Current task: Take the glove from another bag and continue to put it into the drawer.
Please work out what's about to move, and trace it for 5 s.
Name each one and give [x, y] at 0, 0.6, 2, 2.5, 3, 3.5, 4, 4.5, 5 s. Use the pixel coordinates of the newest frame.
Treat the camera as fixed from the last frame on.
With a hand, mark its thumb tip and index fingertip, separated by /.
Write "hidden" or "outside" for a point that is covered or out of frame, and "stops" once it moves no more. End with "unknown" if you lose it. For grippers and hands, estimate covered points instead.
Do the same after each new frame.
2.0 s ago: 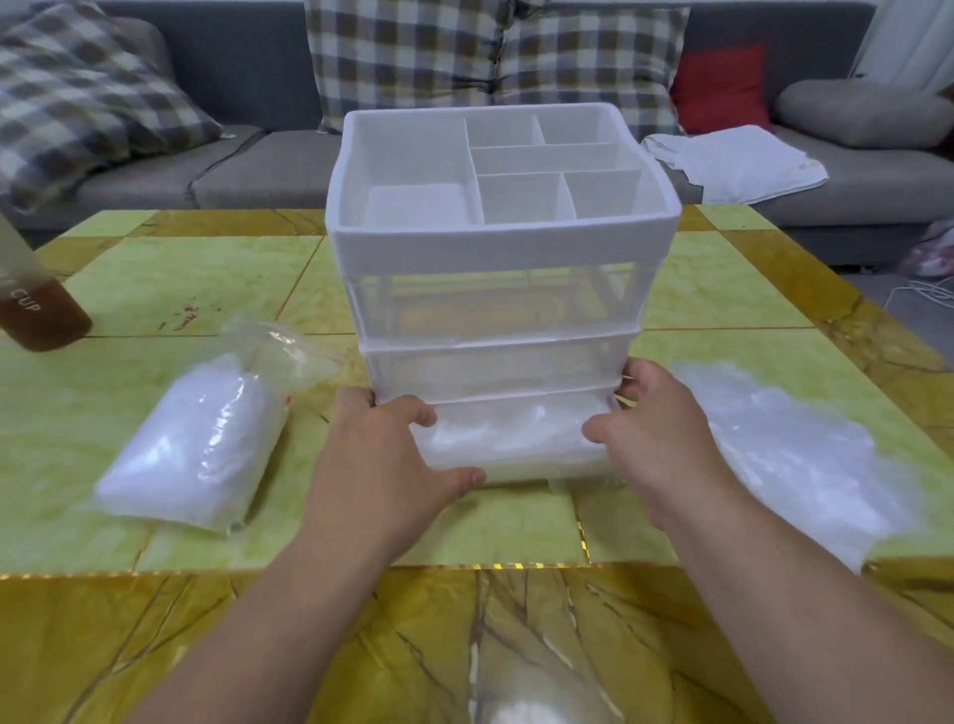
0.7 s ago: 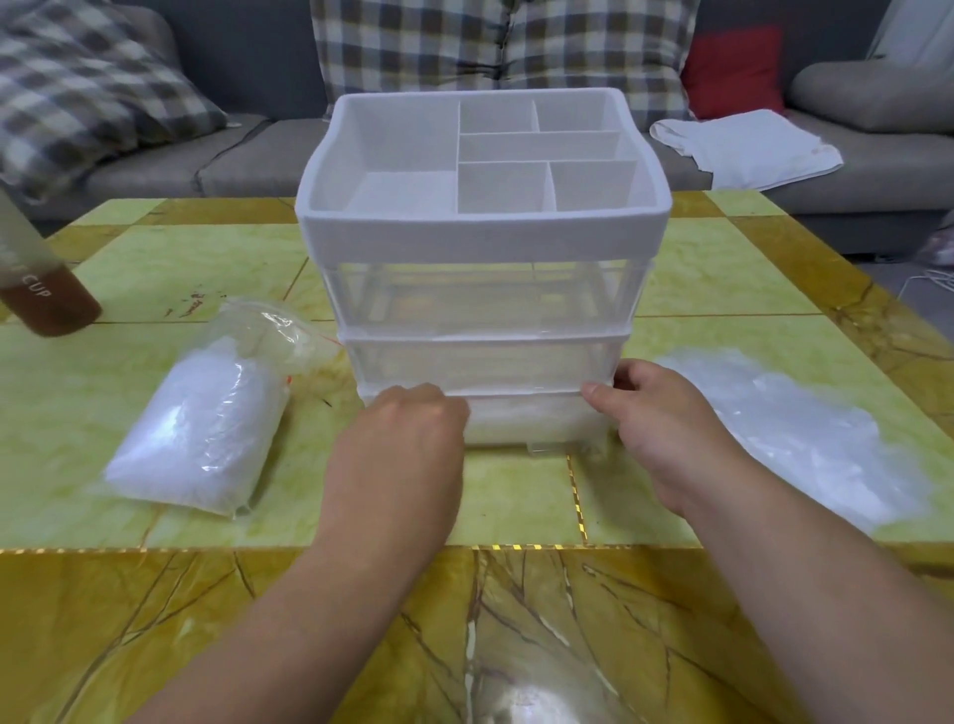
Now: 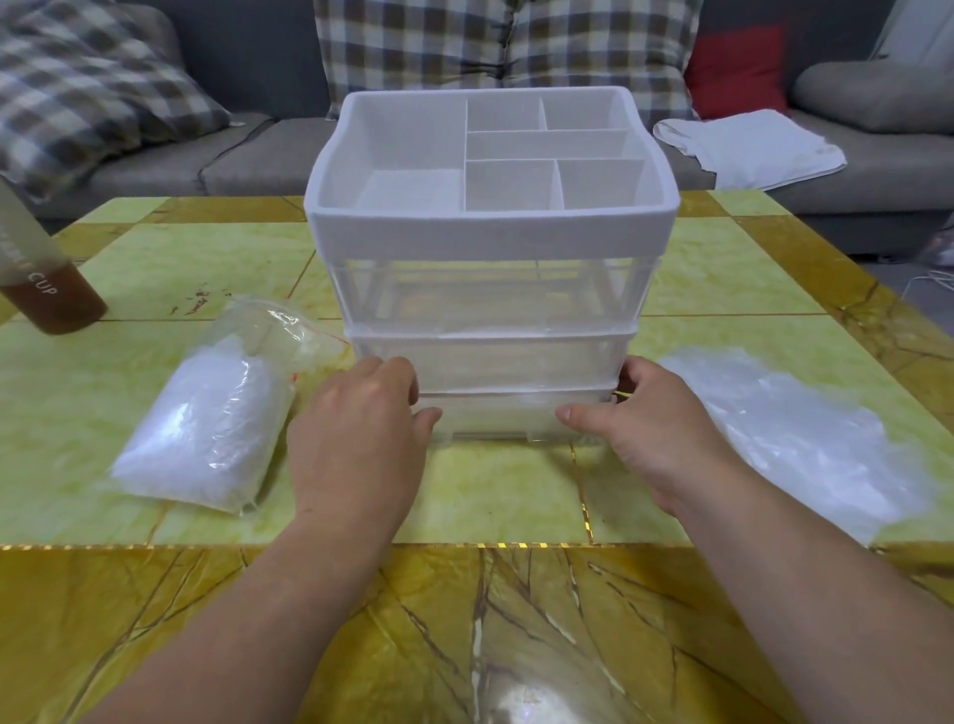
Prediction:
clear plastic drawer: [492, 417] [546, 418] [508, 402] [529, 380] [549, 394] [598, 410] stops
bunch of clear disposable gloves: [797, 436] [797, 436] [797, 436] [797, 436] [797, 436] [797, 436] [792, 447] [770, 503] [779, 514]
left hand: [431, 412]/[402, 407] [517, 457]/[531, 413] [434, 393]/[366, 355] [479, 355]/[485, 311] [582, 401]/[516, 318] [569, 429]/[541, 352] [835, 494]/[809, 458] [773, 510]/[734, 458] [895, 556]/[725, 437]
right hand: [554, 411]/[578, 364] [569, 395]/[585, 359] [599, 404]/[586, 402] [500, 376]/[487, 359] [511, 446]/[501, 416] [637, 487]/[616, 468] [747, 477]/[758, 428] [839, 458]/[804, 422] [784, 410]/[743, 436]

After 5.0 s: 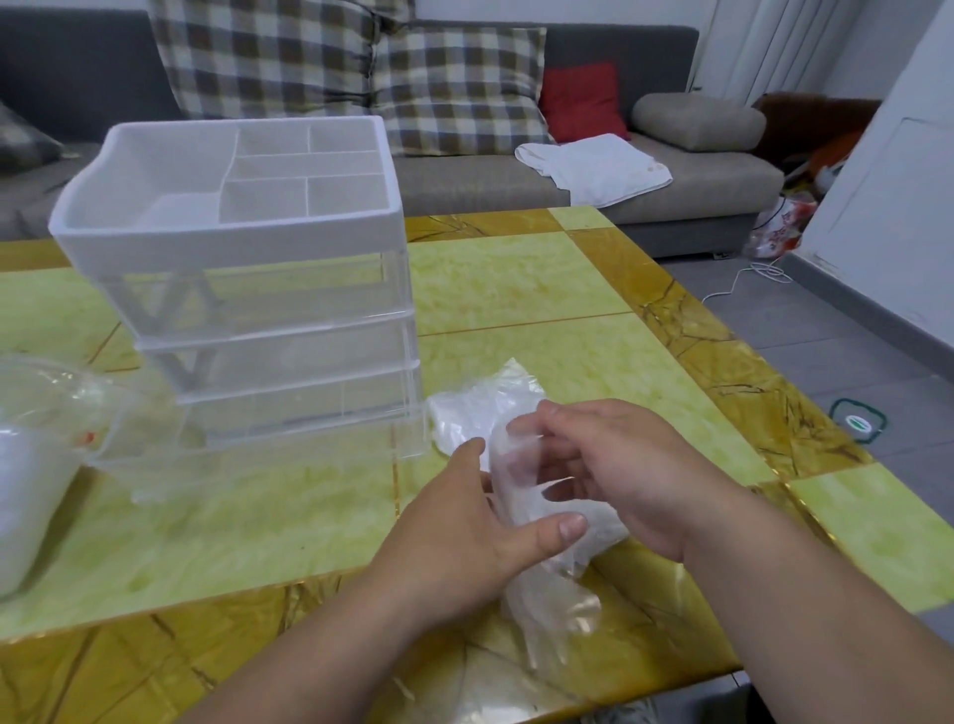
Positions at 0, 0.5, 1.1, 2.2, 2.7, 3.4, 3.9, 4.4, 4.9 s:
bunch of clear disposable gloves: [537, 500] [534, 485] [524, 487] [524, 441] [522, 459] [576, 450] [505, 514] [511, 541] [527, 543]
left hand: [599, 522]/[514, 436] [450, 483]/[487, 471] [458, 423]/[503, 416] [398, 332]/[455, 335] [463, 387]/[515, 386] [474, 484]/[464, 357] [428, 468]/[447, 494] [484, 525]/[473, 554] [507, 551]/[503, 570]
right hand: [535, 407]/[510, 434] [607, 401]/[599, 408] [491, 429]/[507, 352] [593, 440]/[561, 404] [531, 380]/[513, 316] [606, 336]/[586, 339] [596, 374]/[586, 388] [585, 421]/[569, 429] [573, 431]/[575, 388]

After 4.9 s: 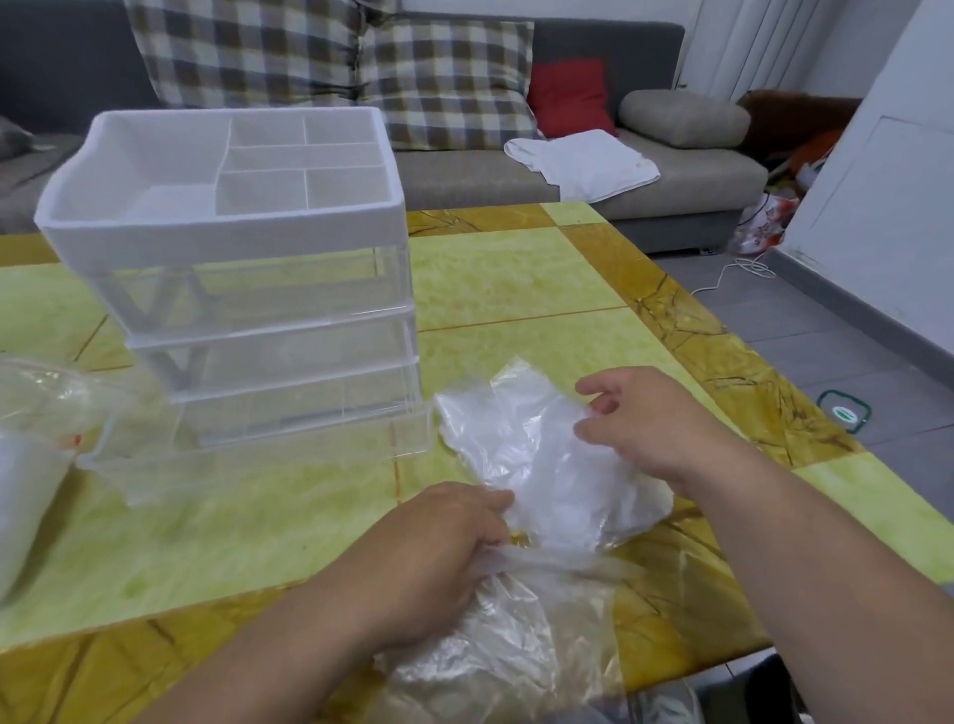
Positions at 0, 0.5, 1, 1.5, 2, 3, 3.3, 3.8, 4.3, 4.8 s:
bunch of clear disposable gloves: [534, 537] [536, 523] [546, 537] [529, 528] [540, 542] [557, 538] [566, 492] [593, 425] [607, 412] [489, 474]
left hand: [513, 546]/[509, 565] [511, 511]/[509, 537] [510, 463]/[519, 466] [452, 491]/[484, 502] [484, 507]/[510, 517] [506, 493]/[495, 532] [451, 489]/[461, 517] [404, 428]/[427, 442] [395, 406]/[423, 409] [408, 413]/[449, 396]
right hand: [575, 426]/[575, 382] [593, 439]/[580, 434] [493, 485]/[503, 489] [562, 441]/[561, 412] [550, 524]/[515, 532] [547, 451]/[561, 456] [626, 363]/[636, 371] [690, 271]/[704, 292] [668, 289]/[633, 265] [519, 396]/[509, 376]

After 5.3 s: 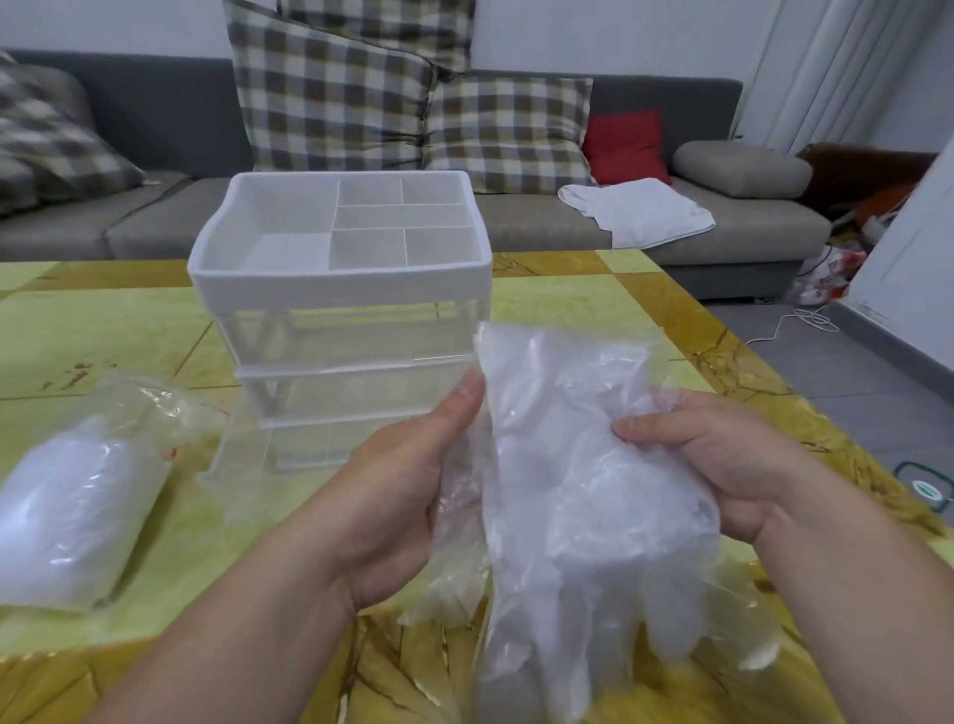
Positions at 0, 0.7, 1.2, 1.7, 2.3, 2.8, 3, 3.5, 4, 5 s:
bunch of clear disposable gloves: [581, 500] [599, 475] [589, 497] [597, 509] [586, 492] [581, 501] [579, 492] [589, 487] [592, 492] [566, 501]
left hand: [484, 392]/[530, 421] [457, 396]/[479, 420] [479, 402]/[497, 449] [515, 464]/[529, 459] [525, 450]/[540, 457] [483, 405]/[518, 422] [501, 406]/[538, 424] [507, 377]/[535, 421] [497, 419]/[532, 447] [468, 407]/[496, 432]
right hand: [608, 440]/[584, 421] [661, 437]/[630, 412] [644, 444]/[615, 415] [656, 449]/[652, 435] [642, 418]/[628, 408] [649, 425]/[648, 432] [645, 419]/[618, 405] [647, 418]/[618, 383] [646, 425]/[613, 378] [593, 436]/[586, 418]

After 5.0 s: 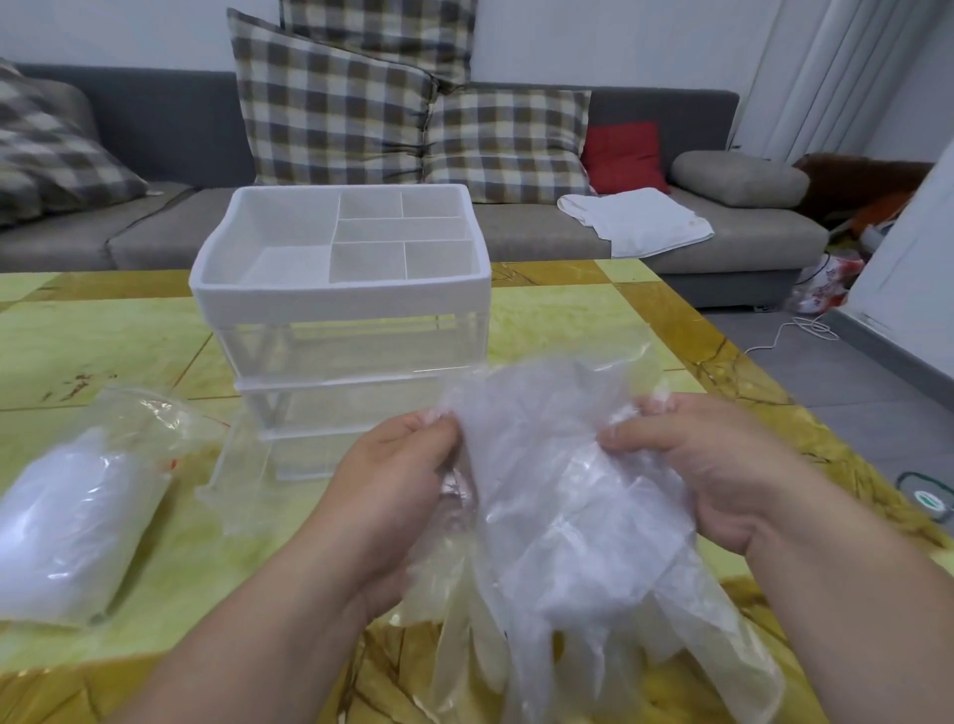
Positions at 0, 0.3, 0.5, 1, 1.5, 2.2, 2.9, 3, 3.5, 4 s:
bunch of clear disposable gloves: [566, 515] [570, 524] [565, 525] [542, 504] [536, 498] [560, 517] [544, 533] [539, 536] [456, 507] [386, 460]
left hand: [468, 420]/[497, 445] [483, 421]/[511, 433] [462, 393]/[504, 424] [465, 407]/[484, 440] [490, 399]/[516, 426] [487, 416]/[515, 446] [475, 423]/[521, 420] [474, 420]/[518, 433] [401, 411]/[404, 426] [282, 389]/[296, 421]
right hand: [594, 449]/[587, 431] [597, 458]/[612, 446] [594, 461]/[603, 446] [599, 508]/[587, 443] [629, 457]/[596, 360] [588, 470]/[591, 457] [601, 494]/[601, 468] [590, 497]/[604, 482] [647, 429]/[643, 414] [540, 556]/[549, 475]

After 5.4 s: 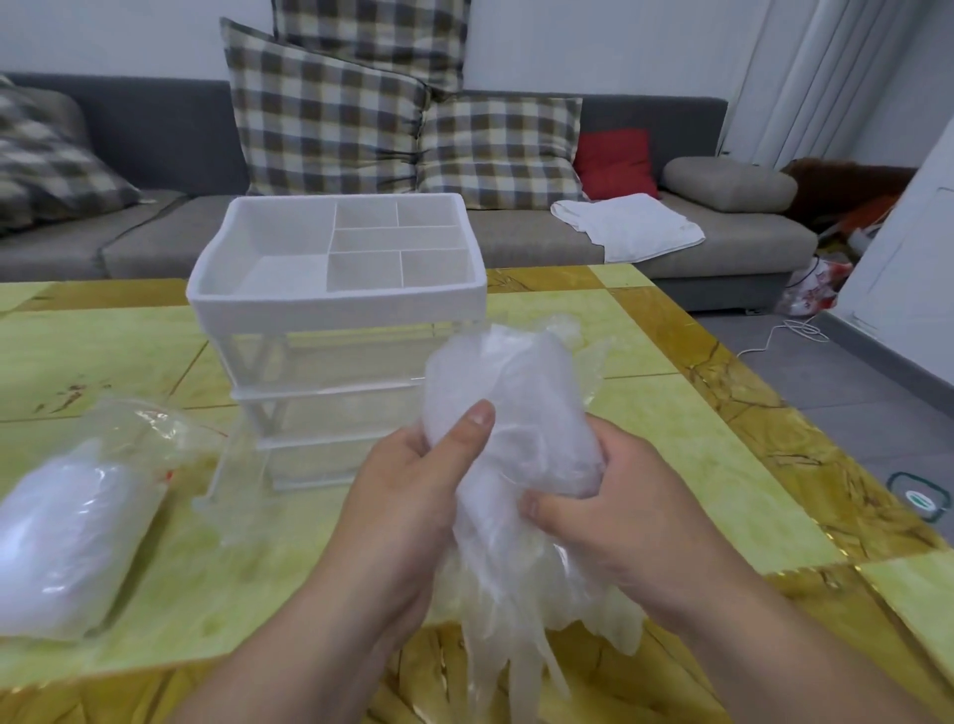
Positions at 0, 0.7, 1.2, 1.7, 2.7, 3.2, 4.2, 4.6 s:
bunch of clear disposable gloves: [514, 478] [517, 475] [514, 486] [515, 492] [527, 545] [528, 534] [531, 548] [534, 537]
left hand: [492, 409]/[517, 434] [458, 409]/[500, 428] [479, 440]/[493, 429] [464, 428]/[471, 429] [526, 482]/[531, 477] [462, 433]/[489, 447] [521, 503]/[541, 466] [494, 429]/[514, 427]
right hand: [522, 500]/[509, 447] [524, 511]/[505, 438] [498, 491]/[497, 446] [577, 433]/[547, 433] [570, 471]/[577, 424] [586, 463]/[608, 464] [551, 440]/[555, 446] [561, 434]/[569, 438]

